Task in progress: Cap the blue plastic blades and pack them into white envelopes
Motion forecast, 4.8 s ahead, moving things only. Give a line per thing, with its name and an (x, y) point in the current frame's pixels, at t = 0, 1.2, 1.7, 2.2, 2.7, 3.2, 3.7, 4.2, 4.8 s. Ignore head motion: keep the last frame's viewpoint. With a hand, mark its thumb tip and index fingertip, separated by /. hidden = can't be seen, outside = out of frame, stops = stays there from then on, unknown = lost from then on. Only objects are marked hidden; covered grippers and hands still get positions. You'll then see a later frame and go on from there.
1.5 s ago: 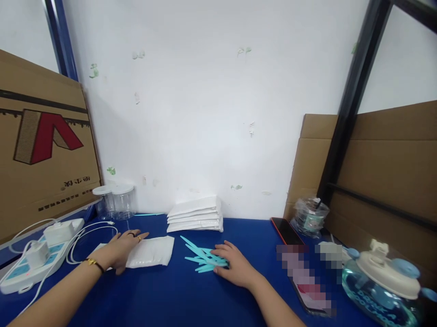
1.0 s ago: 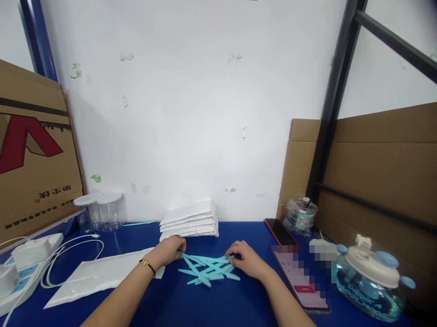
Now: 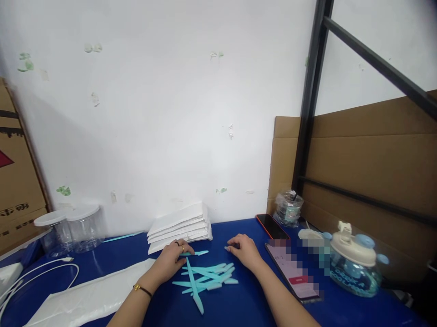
left hand: (185, 261)/(193, 256) (191, 258)/(192, 255) (195, 253)/(195, 257) (199, 270)/(199, 266) (181, 259)/(183, 252) (203, 270)/(202, 270) (192, 261)/(194, 253) (190, 254)/(190, 257) (203, 266)/(200, 272)
right hand: (230, 246)/(228, 246) (226, 261)/(226, 259) (226, 254)/(228, 255) (222, 266)/(223, 265) (230, 252)/(231, 252) (222, 275)/(225, 270) (231, 280)/(232, 272) (232, 257)/(233, 256) (229, 273)/(232, 271)

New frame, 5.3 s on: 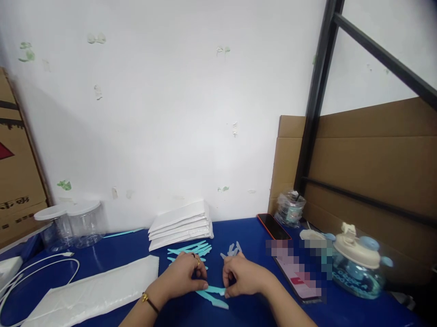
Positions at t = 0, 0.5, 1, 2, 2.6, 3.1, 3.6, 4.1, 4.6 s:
blue plastic blade: hidden hidden hidden (192, 256) (196, 256) (192, 307) stops
blue plastic blade: hidden hidden hidden hidden hidden hidden hidden (191, 254) (202, 256)
clear plastic cap: hidden hidden hidden (216, 248) (206, 252) (202, 299) stops
clear plastic cap: hidden hidden hidden hidden hidden hidden hidden (217, 247) (211, 254)
left hand: (208, 284)/(206, 280) (198, 276)/(199, 265) (201, 268)/(198, 270) (200, 255)/(198, 260) (205, 260)/(201, 262) (190, 269)/(192, 264) (197, 262)/(195, 267) (198, 251)/(197, 260) (200, 253)/(199, 262)
right hand: (225, 303)/(228, 291) (232, 252)/(235, 253) (227, 262)/(225, 266) (226, 243)/(227, 245) (219, 252)/(217, 249) (228, 260)/(229, 263) (225, 256)/(224, 260) (223, 248)/(225, 247) (218, 257)/(217, 260)

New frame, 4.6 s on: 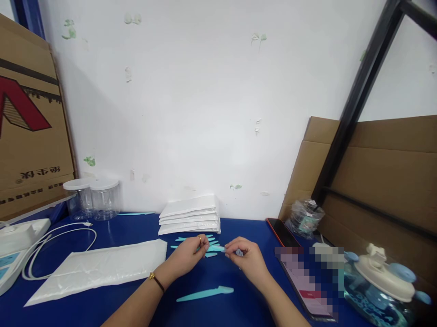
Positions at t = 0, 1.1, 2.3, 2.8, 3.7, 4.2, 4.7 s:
blue plastic blade: (210, 248) (205, 291) stops
blue plastic blade: hidden (207, 250) (210, 270) stops
blue plastic blade: hidden hidden hidden hidden (209, 239) (214, 243) (211, 263)
clear plastic cap: (223, 249) (226, 290) stops
clear plastic cap: hidden (235, 256) (228, 266) stops
clear plastic cap: hidden hidden hidden hidden (235, 235) (232, 248) (228, 261)
left hand: (210, 246)/(207, 253) (206, 247)/(205, 254) (194, 252)/(196, 248) (191, 246)/(195, 248) (201, 241)/(199, 244) (203, 244)/(202, 247) (203, 257)/(203, 258)
right hand: (227, 253)/(226, 255) (235, 256)/(236, 256) (242, 252)/(243, 253) (240, 252)/(237, 255) (240, 236)/(237, 235) unknown

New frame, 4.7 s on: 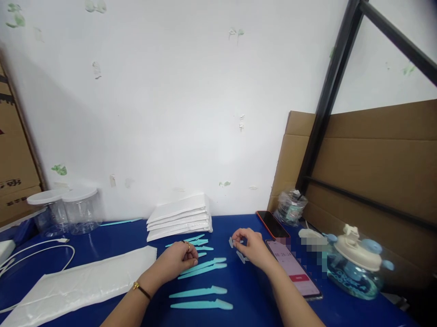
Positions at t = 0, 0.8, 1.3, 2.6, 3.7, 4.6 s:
blue plastic blade: hidden (197, 250) (205, 256) (201, 262) stops
blue plastic blade: hidden hidden hidden (199, 243) (205, 254) (200, 248)
clear plastic cap: hidden hidden hidden (223, 239) (219, 251) (214, 242)
left hand: (195, 260)/(196, 260) (191, 247)/(190, 254) (198, 253)/(197, 259) (189, 241)/(189, 248) (196, 249)/(196, 254) (183, 246)/(186, 249)

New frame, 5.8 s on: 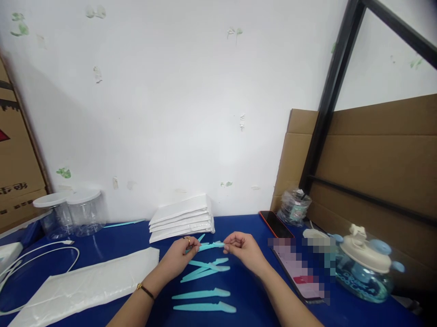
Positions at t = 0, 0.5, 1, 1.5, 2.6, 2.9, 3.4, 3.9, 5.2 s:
bunch of blue plastic blades: (206, 272) (206, 272) (206, 272) (206, 272) (206, 272) (206, 272) (206, 272) (206, 272) (219, 305)
blue plastic blade: (207, 246) (205, 261) hidden hidden hidden hidden hidden hidden hidden
blue plastic blade: hidden hidden (196, 243) (203, 246) (209, 254) hidden hidden hidden hidden
blue plastic blade: hidden hidden hidden hidden hidden (195, 254) (203, 248) (208, 252) hidden
clear plastic cap: (252, 262) (252, 263) (241, 244) (228, 241) (223, 249) hidden hidden hidden hidden
clear plastic cap: hidden (240, 241) (240, 241) (240, 241) (240, 241) (238, 243) (225, 242) (219, 249) hidden
left hand: (199, 246)/(199, 251) (188, 249)/(190, 248) (190, 246)/(190, 248) (197, 248)/(197, 251) (192, 248)/(196, 242) (188, 253)/(188, 254) (198, 243)/(196, 251) (202, 246)/(200, 255) (222, 310)/(222, 296)
right hand: (224, 246)/(226, 245) (254, 260)/(251, 254) (243, 249)/(240, 245) (232, 237)/(234, 242) (242, 235)/(240, 238) (242, 245)/(239, 245) (230, 241)/(226, 242) (222, 248)/(218, 249) (234, 310)/(221, 299)

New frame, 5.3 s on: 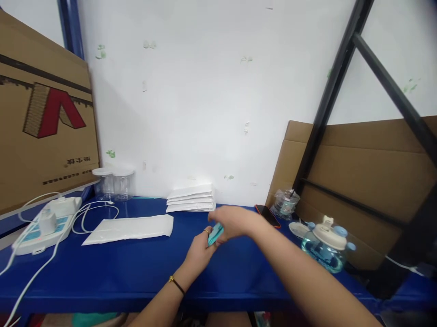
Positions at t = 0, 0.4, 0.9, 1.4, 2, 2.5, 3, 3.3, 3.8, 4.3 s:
white padded envelope: (132, 229) (132, 229) (132, 229) (133, 232) (192, 227) (192, 232) (191, 228) (192, 226) (207, 238) (249, 190)
bunch of blue plastic blades: (215, 234) (202, 246) (220, 249) (237, 231) (225, 168) (205, 189) hidden hidden hidden hidden
left hand: (219, 240)/(218, 237) (217, 240)/(213, 246) unknown
right hand: (219, 236)/(212, 226) (189, 226)/(187, 216) (216, 242)/(216, 256) (226, 222)/(226, 225) (223, 153)/(218, 166) (192, 191)/(190, 190) (195, 192)/(193, 183) (204, 191)/(199, 190) (235, 200)/(230, 206) (258, 178)/(257, 181)

